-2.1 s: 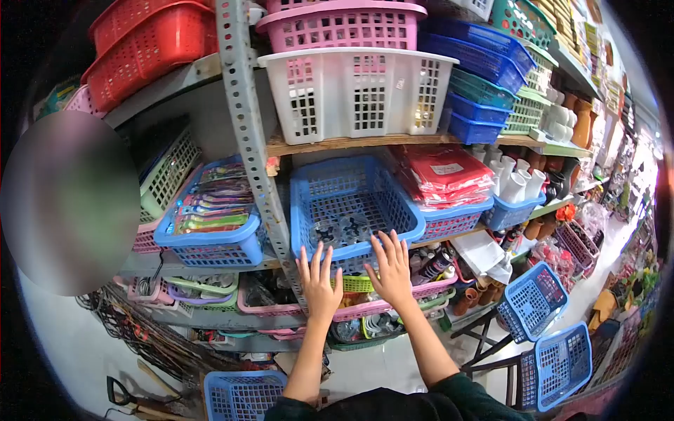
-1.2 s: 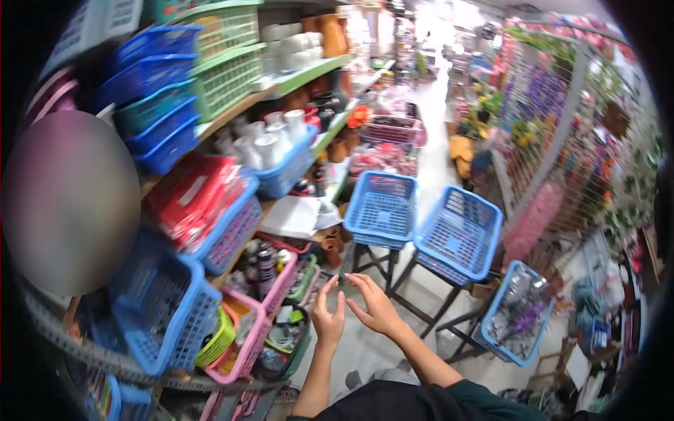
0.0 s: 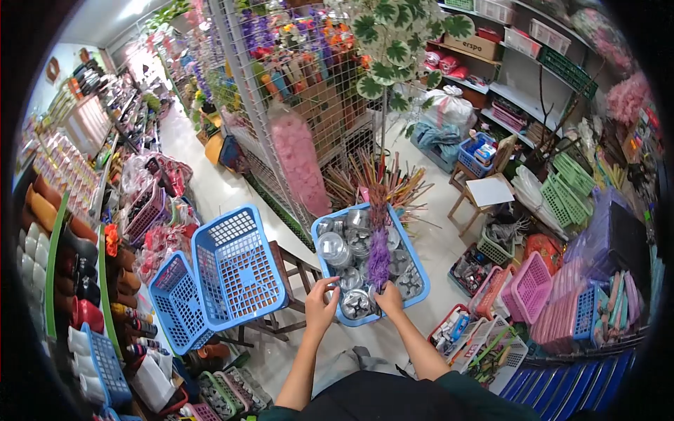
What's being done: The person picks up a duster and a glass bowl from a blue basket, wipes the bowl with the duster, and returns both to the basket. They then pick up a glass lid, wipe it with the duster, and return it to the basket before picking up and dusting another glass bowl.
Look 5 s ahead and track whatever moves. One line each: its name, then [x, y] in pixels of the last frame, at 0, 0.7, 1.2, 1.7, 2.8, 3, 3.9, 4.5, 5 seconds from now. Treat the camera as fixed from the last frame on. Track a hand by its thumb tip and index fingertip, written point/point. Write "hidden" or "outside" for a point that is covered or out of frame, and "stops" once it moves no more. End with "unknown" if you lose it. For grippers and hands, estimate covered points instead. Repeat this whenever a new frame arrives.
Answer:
purple and brown yarn duster: [378, 237] [438, 246] [461, 296] [457, 305] [400, 256] [356, 268] [373, 251] [345, 265] [374, 251]
clear glass bowl: [409, 282] [409, 282] [409, 282] [410, 283] [288, 255] [252, 255] [238, 269] [239, 251] [237, 249]
left hand: [338, 290]/[336, 279] [386, 291]/[387, 282] [397, 297]/[414, 273] [401, 297]/[413, 271] [261, 243]/[298, 220] [231, 250]/[266, 226] [221, 259]/[249, 233] [223, 247]/[253, 225] [222, 239]/[254, 216]
right hand: [372, 292]/[385, 286] [441, 315]/[445, 316] [460, 358]/[463, 361] [457, 364]/[459, 367] [467, 327]/[475, 318] [448, 326]/[455, 316] [458, 313]/[467, 311] [433, 323]/[441, 319] [458, 309]/[465, 302]

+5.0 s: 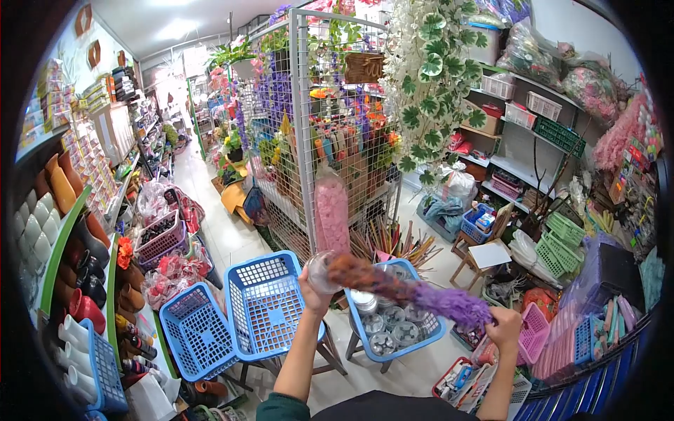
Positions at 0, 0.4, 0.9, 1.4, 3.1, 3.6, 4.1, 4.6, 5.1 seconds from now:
purple and brown yarn duster: [409, 292] [416, 287] [417, 285] [412, 288] [395, 299] [402, 292] [390, 308] [397, 308] [408, 296]
clear glass bowl: [323, 273] [333, 275] [342, 280] [343, 281] [305, 278] [319, 277] [322, 277] [326, 276] [329, 276]
left hand: [302, 266]/[328, 252] [310, 265]/[337, 252] [339, 277]/[343, 259] [344, 285]/[341, 262] [337, 279]/[332, 254] [303, 270]/[334, 253] [316, 267]/[343, 258] [318, 267]/[344, 260] [308, 267]/[345, 252]
right hand: [483, 317]/[487, 313] [487, 320]/[490, 313] [485, 323]/[488, 318] [481, 322]/[485, 317] [459, 332]/[465, 328] [462, 330]/[468, 326] [457, 335]/[464, 334] [459, 336]/[465, 333] [464, 332]/[469, 327]

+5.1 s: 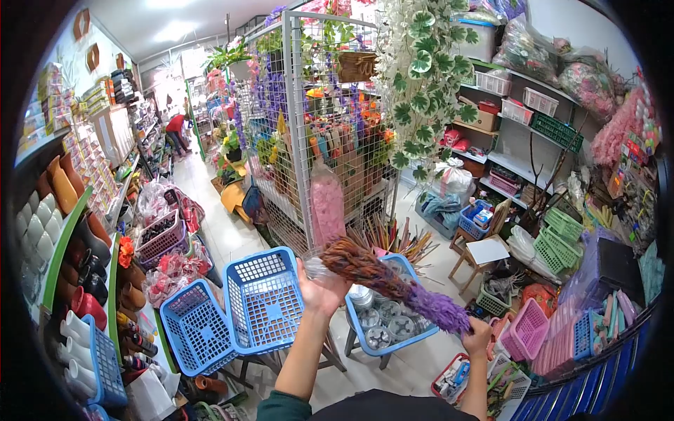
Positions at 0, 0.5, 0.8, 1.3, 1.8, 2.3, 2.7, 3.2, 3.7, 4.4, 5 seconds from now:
purple and brown yarn duster: [400, 288] [388, 292] [388, 298] [401, 273] [402, 284] [418, 284] [426, 278] [421, 279] [412, 302] [414, 290] [398, 284]
clear glass bowl: [320, 267] [333, 273] [340, 276] [352, 280] [344, 272] [348, 261] [355, 262] [359, 267] [359, 270] [372, 299] [375, 302]
left hand: [300, 259]/[336, 244] [320, 267]/[336, 254] [327, 272]/[333, 257] [347, 283]/[337, 256] [362, 282]/[342, 249] [364, 277]/[328, 240] [370, 278]/[333, 240] [372, 281]/[338, 243] [371, 289]/[346, 252] [381, 314]/[351, 281] [387, 316]/[354, 285]
right hand: [457, 324]/[461, 320] [452, 324]/[458, 320] [453, 325]/[459, 323] [454, 322]/[460, 319] [459, 322]/[463, 319] [480, 320]/[484, 316] [487, 319]/[492, 314] [486, 321]/[492, 319] [477, 327]/[485, 330] [430, 334]/[432, 334] [387, 330]/[390, 324]

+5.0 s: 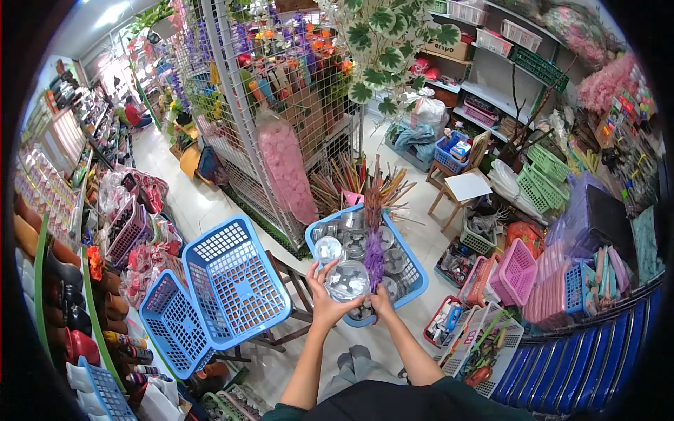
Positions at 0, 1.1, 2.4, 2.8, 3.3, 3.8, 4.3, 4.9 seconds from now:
clear glass bowl: [347, 281] [292, 311] hidden hidden hidden hidden hidden hidden
left hand: [363, 296]/[318, 263] [324, 319]/[252, 304] unknown
right hand: [368, 293]/[371, 286] [311, 332]/[303, 280] unknown

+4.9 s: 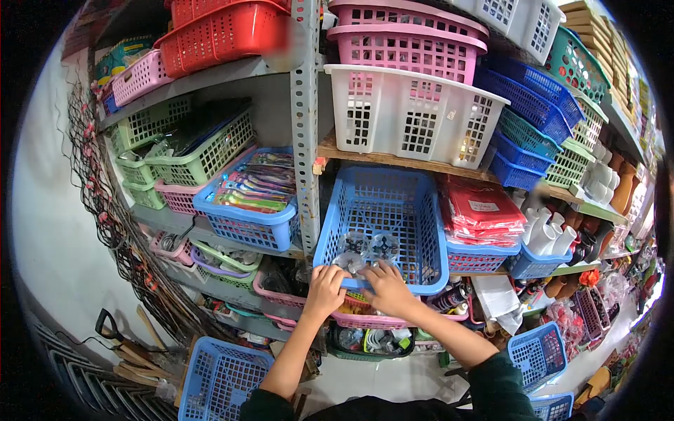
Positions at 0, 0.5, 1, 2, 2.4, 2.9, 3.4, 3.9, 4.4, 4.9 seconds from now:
left hand: [343, 286]/[346, 277] [355, 267]/[353, 252] [407, 297]/[407, 273] outside unknown
right hand: [362, 290]/[359, 269] [384, 269]/[381, 246] [408, 300]/[414, 277] outside unknown

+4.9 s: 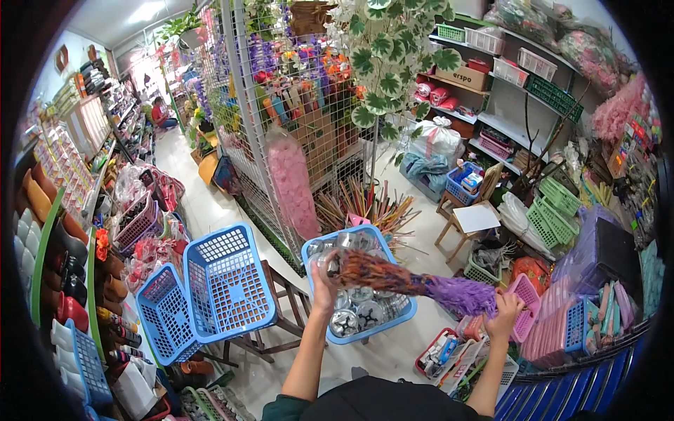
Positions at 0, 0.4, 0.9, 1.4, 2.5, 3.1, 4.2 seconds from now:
purple and brown yarn duster: [418, 285] [425, 274] [413, 296] [430, 287] [445, 268] [422, 285] [420, 271]
clear glass bowl: [337, 267] [341, 269] [343, 269] [344, 276] [343, 276] [349, 282] [354, 287]
left hand: [310, 262]/[336, 251] [315, 259]/[342, 249] [315, 263]/[346, 253] [319, 265]/[349, 258] [325, 273]/[340, 258] [351, 285]/[348, 263] [336, 280]/[369, 272]
right hand: [480, 311]/[493, 297] [490, 303]/[504, 295] [485, 309]/[502, 304] [487, 312]/[506, 305] [492, 311]/[504, 308] [483, 308]/[488, 309] [474, 301]/[477, 301]

